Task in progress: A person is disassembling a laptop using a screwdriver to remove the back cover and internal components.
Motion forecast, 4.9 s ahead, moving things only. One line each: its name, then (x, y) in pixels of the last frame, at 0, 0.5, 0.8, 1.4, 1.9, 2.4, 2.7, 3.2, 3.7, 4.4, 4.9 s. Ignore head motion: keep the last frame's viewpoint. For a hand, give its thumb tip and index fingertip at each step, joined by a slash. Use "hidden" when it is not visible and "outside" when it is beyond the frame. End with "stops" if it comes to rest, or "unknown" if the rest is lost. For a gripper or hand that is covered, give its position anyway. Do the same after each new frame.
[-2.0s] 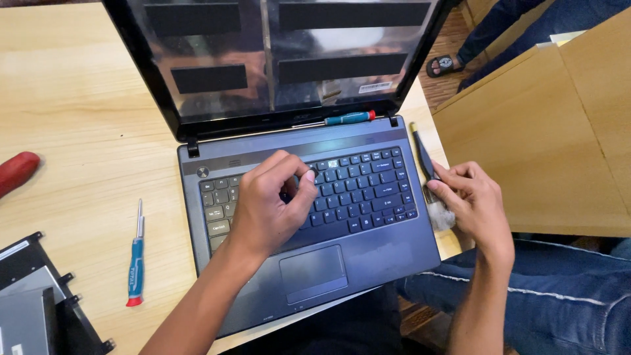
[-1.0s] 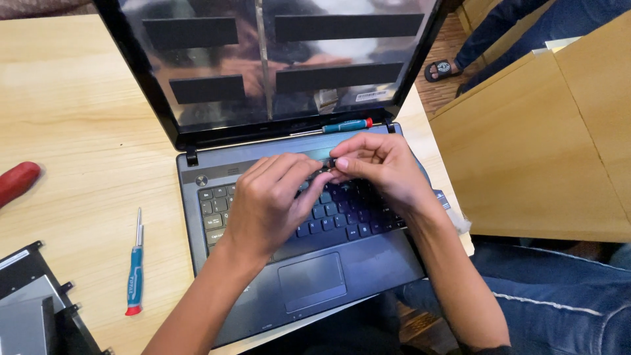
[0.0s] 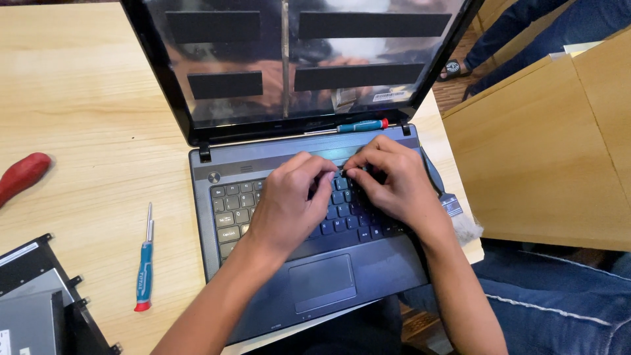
small black keycap: (341, 172) (344, 167) (346, 160) (351, 166) (347, 165) (352, 169) (353, 167) hidden hidden hidden hidden
left hand: (328, 172)/(338, 173) (326, 180)/(336, 170) (324, 181)/(339, 169) (327, 186)/(341, 168) (328, 184)/(341, 167) (347, 205)/(336, 193) (342, 202)/(343, 177) (340, 195)/(347, 174) (342, 175)/(344, 168) (354, 171)/(359, 165) (358, 171)/(356, 162)
right hand: (349, 172)/(349, 169) (349, 169)/(349, 168) (351, 163)/(350, 161) (365, 174)/(358, 172) (361, 177)/(352, 175) (355, 180)/(362, 184) (371, 177)/(366, 173) (366, 180)/(369, 175) (361, 173)/(366, 164) (391, 184)/(382, 178) (392, 181)/(383, 176)

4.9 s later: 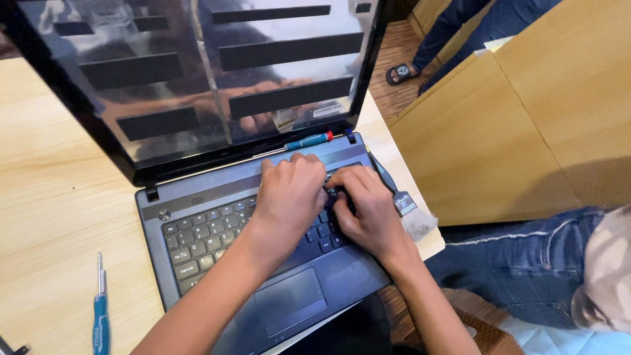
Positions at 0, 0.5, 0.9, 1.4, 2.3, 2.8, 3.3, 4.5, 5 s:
black-handled paintbrush with yellow tip: (399, 195) (399, 195) (399, 195) (399, 195) (410, 188) (309, 163) (275, 212) (402, 195) (400, 189)
small black keycap: hidden hidden hidden hidden (294, 180) (274, 173) (260, 165) (290, 186) (287, 191)
left hand: (312, 186)/(307, 179) (303, 189)/(304, 181) (307, 188)/(306, 177) (323, 188)/(316, 176) (288, 183)/(295, 190) (270, 174)/(274, 175) (252, 165)/(264, 171) (284, 184)/(291, 191) (281, 190)/(286, 197)
right hand: (339, 193)/(329, 189) (340, 192)/(330, 186) (339, 192)/(330, 188) (337, 193)/(330, 190) (397, 187)/(409, 181) (306, 174)/(307, 160) (281, 217)/(270, 209) (399, 193)/(400, 172) (390, 179)/(403, 165)

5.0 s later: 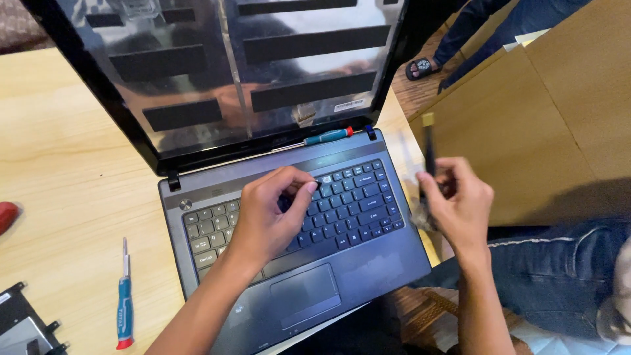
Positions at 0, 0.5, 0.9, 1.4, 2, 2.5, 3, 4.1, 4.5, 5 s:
black-handled paintbrush with yellow tip: (429, 187) (341, 174) (333, 180) (427, 183) (428, 202) stops
small black keycap: (317, 184) (302, 169) (305, 170) (304, 169) (312, 175) (324, 188) (332, 175) (333, 182) stops
left hand: (311, 184)/(317, 191) (296, 169)/(301, 175) (300, 170)/(304, 174) (297, 169)/(302, 174) (305, 176)/(310, 178) (318, 192)/(328, 194) (310, 193)/(319, 195) (316, 206)/(332, 189) (317, 204)/(327, 189) (320, 203)/(324, 184)
right hand: (419, 176)/(433, 163) (330, 172)/(343, 166) (319, 178)/(330, 174) (423, 168)/(432, 145) (430, 177)/(426, 156) (322, 192)/(321, 179) (338, 179)/(333, 173) (337, 179)/(334, 166) (343, 183)/(334, 185) (331, 211)/(334, 187)

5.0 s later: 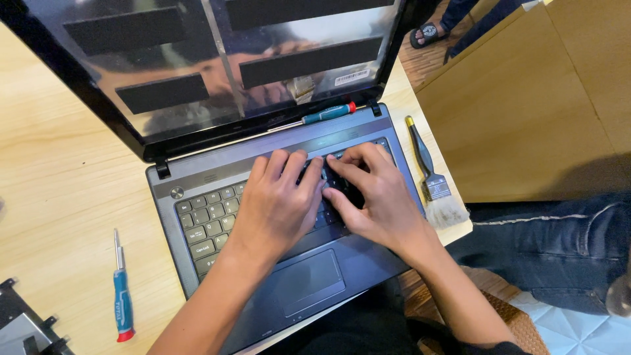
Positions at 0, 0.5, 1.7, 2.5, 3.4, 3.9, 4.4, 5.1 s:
left hand: (314, 181)/(318, 161) (313, 183)/(321, 162) (317, 181)/(322, 162) (322, 196)/(317, 178) (309, 175)/(320, 157) (310, 177)/(326, 158) (313, 180)/(327, 161) (314, 181)/(328, 160)
right hand: (327, 190)/(328, 165) (342, 182)/(333, 156) (337, 180)/(330, 162) (333, 179)/(332, 179) (333, 161)/(329, 158) (337, 158)/(333, 158) (343, 162)/(337, 162) (345, 164)/(336, 165)

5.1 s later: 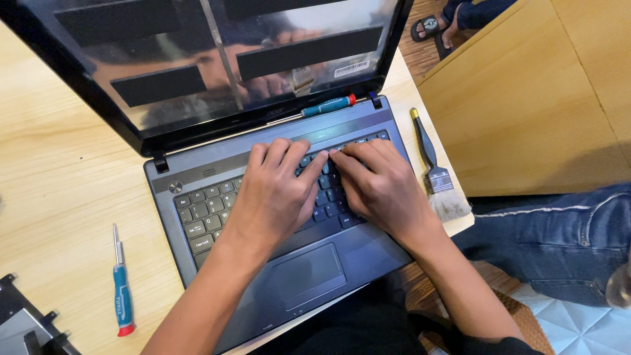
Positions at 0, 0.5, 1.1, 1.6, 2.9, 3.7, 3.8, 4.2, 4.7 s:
left hand: (309, 177)/(324, 156) (321, 172)/(324, 162) (318, 178)/(325, 155) (311, 177)/(320, 152) (333, 158)/(335, 142) (345, 165)/(339, 150) (346, 171)/(342, 152) (342, 166)/(339, 157) (343, 167)/(343, 151)
right hand: (341, 160)/(331, 161) (333, 167)/(333, 169) (339, 163)/(332, 161) (335, 166)/(329, 162) (386, 171)/(374, 163) (434, 181)/(441, 157) (427, 181)/(436, 155) (421, 183)/(428, 162) (420, 182)/(428, 163)

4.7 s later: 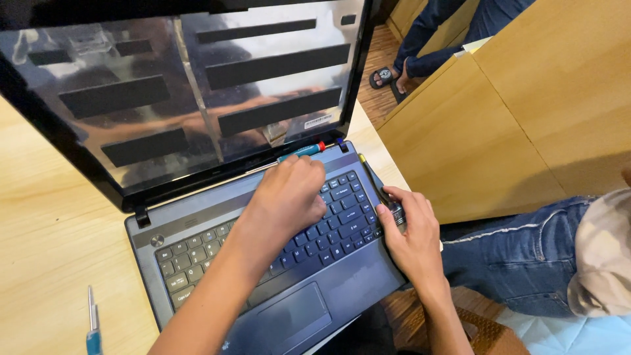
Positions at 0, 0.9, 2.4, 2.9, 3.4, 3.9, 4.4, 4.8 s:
black-handled paintbrush with yellow tip: (390, 204) (390, 204) (420, 171) (313, 184) (300, 196) (395, 177) (387, 203) (387, 203)
small black keycap: hidden hidden (330, 192) (285, 165) (285, 167) (284, 172) (290, 179) (289, 185)
left hand: (313, 199)/(312, 185) (321, 199)/(311, 189) (330, 194)/(335, 195) (285, 171)/(289, 173) (282, 169)/(284, 171) (281, 178)/(281, 179) (282, 183)/(286, 183) (285, 188)/(288, 186)
right hand: (380, 206)/(384, 189) (386, 207)/(390, 193) (391, 156)/(407, 165) (299, 191)/(305, 180) (301, 201)/(293, 191) (392, 184)/(402, 151) (379, 184)/(373, 161) (296, 185)/(289, 182)

